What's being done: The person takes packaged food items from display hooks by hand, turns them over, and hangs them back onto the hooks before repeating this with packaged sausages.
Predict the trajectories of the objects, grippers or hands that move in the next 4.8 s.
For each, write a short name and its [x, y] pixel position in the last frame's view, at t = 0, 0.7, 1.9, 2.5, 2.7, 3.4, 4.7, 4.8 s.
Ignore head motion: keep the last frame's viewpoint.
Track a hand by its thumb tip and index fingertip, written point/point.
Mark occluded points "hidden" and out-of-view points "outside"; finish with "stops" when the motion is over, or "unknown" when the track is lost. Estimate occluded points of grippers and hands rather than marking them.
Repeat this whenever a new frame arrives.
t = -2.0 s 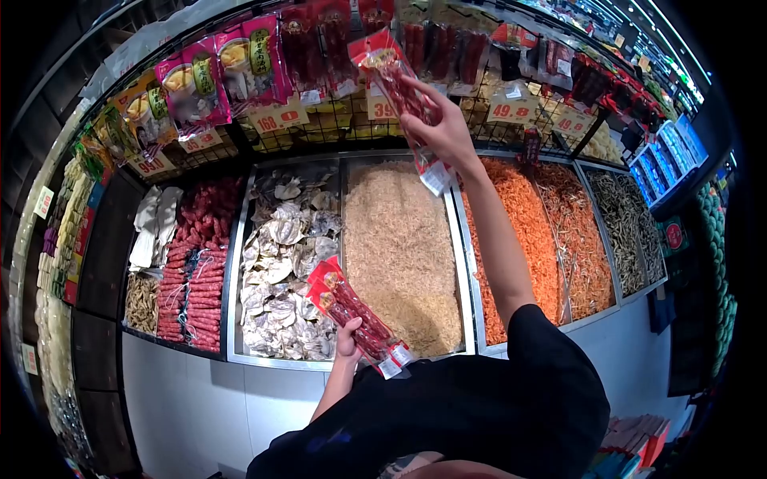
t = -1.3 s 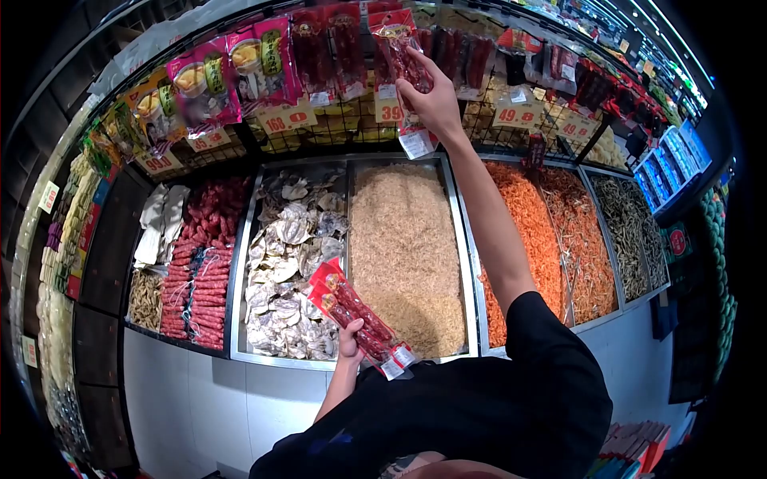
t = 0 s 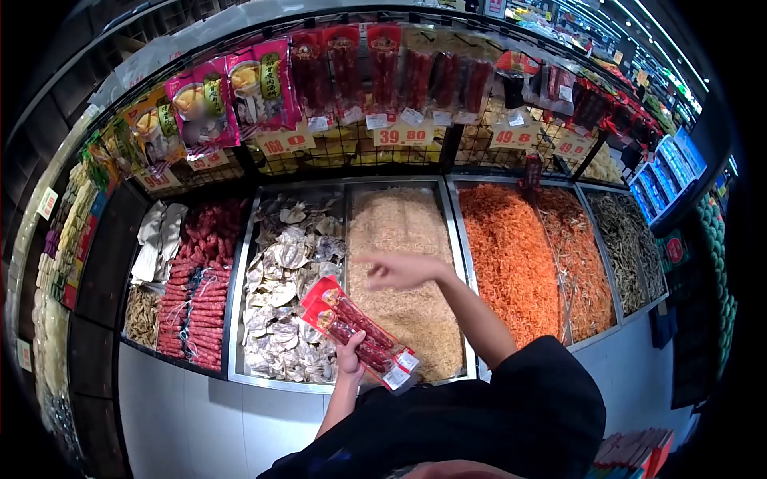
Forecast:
red sausage pack: [362, 329] [378, 201] [350, 77] [343, 74] stops
red sausage pack: hidden [364, 333] [349, 338] [356, 335] [365, 332] [418, 156] [397, 112] [398, 111]
right hand: [366, 287]/[353, 253] [388, 231]/[389, 193] [349, 89]/[360, 61] [346, 264]/[336, 233] [365, 347]/[348, 303] [401, 154]/[416, 105] [382, 95]/[399, 51] [381, 94]/[400, 51]

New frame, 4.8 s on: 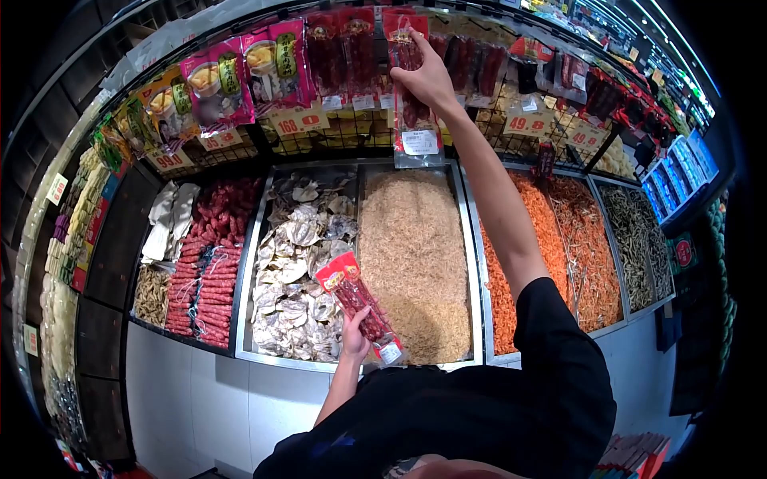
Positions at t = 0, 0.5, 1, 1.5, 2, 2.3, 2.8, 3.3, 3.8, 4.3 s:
red sausage pack: [412, 86] [415, 89] [419, 89] [418, 87] [409, 71] [407, 55] [403, 49] stops
red sausage pack: [361, 308] [359, 308] [360, 307] [359, 307] [361, 307] [350, 305] [363, 296] [388, 295] [383, 94] [365, 78]
red sausage pack: hidden hidden hidden hidden hidden hidden hidden [401, 276] [365, 298] [362, 301]
left hand: [366, 311]/[365, 299] [366, 311]/[364, 299] [366, 310]/[364, 299] [364, 310]/[364, 300] [365, 311]/[366, 299] [353, 308]/[355, 297] [362, 302]/[363, 286] [407, 306]/[398, 290] [370, 301]/[363, 286] [367, 305]/[359, 288]
right hand: [396, 73]/[414, 32] [397, 75]/[413, 34] [400, 75]/[413, 33] [402, 75]/[415, 35] [393, 62]/[407, 30] [388, 51]/[404, 23] [378, 255]/[368, 216] [406, 324]/[392, 280] [383, 119]/[387, 69] [363, 97]/[373, 48]

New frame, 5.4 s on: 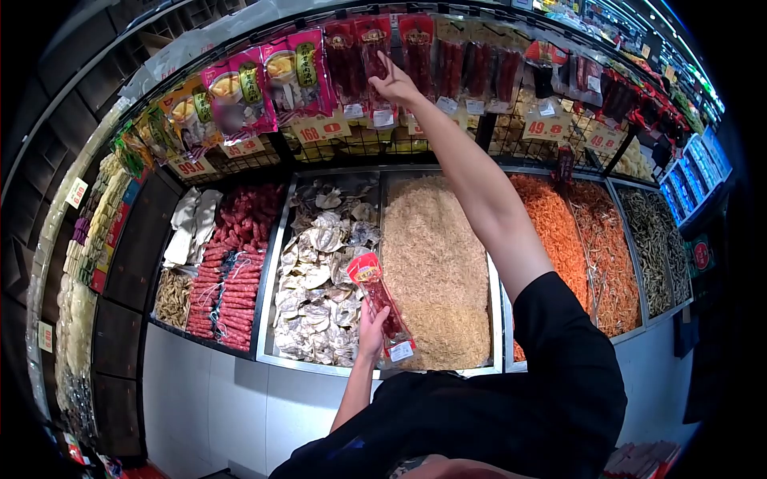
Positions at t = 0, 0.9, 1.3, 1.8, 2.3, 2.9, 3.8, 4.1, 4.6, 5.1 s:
red sausage pack: [381, 307] [434, 186] [433, 88] [430, 88] [413, 63] stops
left hand: [387, 311]/[379, 294] [412, 307]/[410, 290] [412, 312]/[413, 300] [406, 310]/[409, 301] [398, 317]/[402, 308] [422, 323]/[427, 326] [518, 388]/[519, 393] [535, 412]/[534, 415] [533, 401]/[532, 404] [487, 364]/[488, 365]
right hand: [370, 82]/[384, 52] [441, 213]/[441, 167] [434, 113]/[443, 71] [424, 105]/[435, 65] [417, 129]/[418, 112] [480, 393]/[477, 395] [539, 416]/[543, 421] [560, 418]/[554, 422] [552, 407]/[559, 409] [515, 371]/[513, 376]

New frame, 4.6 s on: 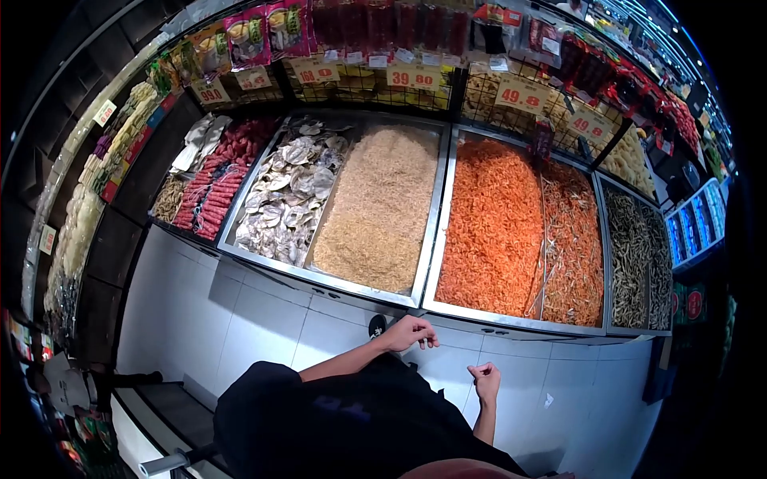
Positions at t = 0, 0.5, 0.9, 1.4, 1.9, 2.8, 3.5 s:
left hand: [433, 335]/[433, 340] [388, 273]/[391, 276] [345, 272]/[352, 274] [341, 351]/[348, 351] [336, 363]/[341, 361] [269, 401]/[274, 399] [230, 353]/[234, 351]
right hand: [469, 368]/[477, 373] [429, 304]/[426, 309] [401, 283]/[397, 286] [417, 327]/[420, 331] [412, 333]/[411, 339] [338, 331]/[341, 334] [256, 295]/[260, 297]

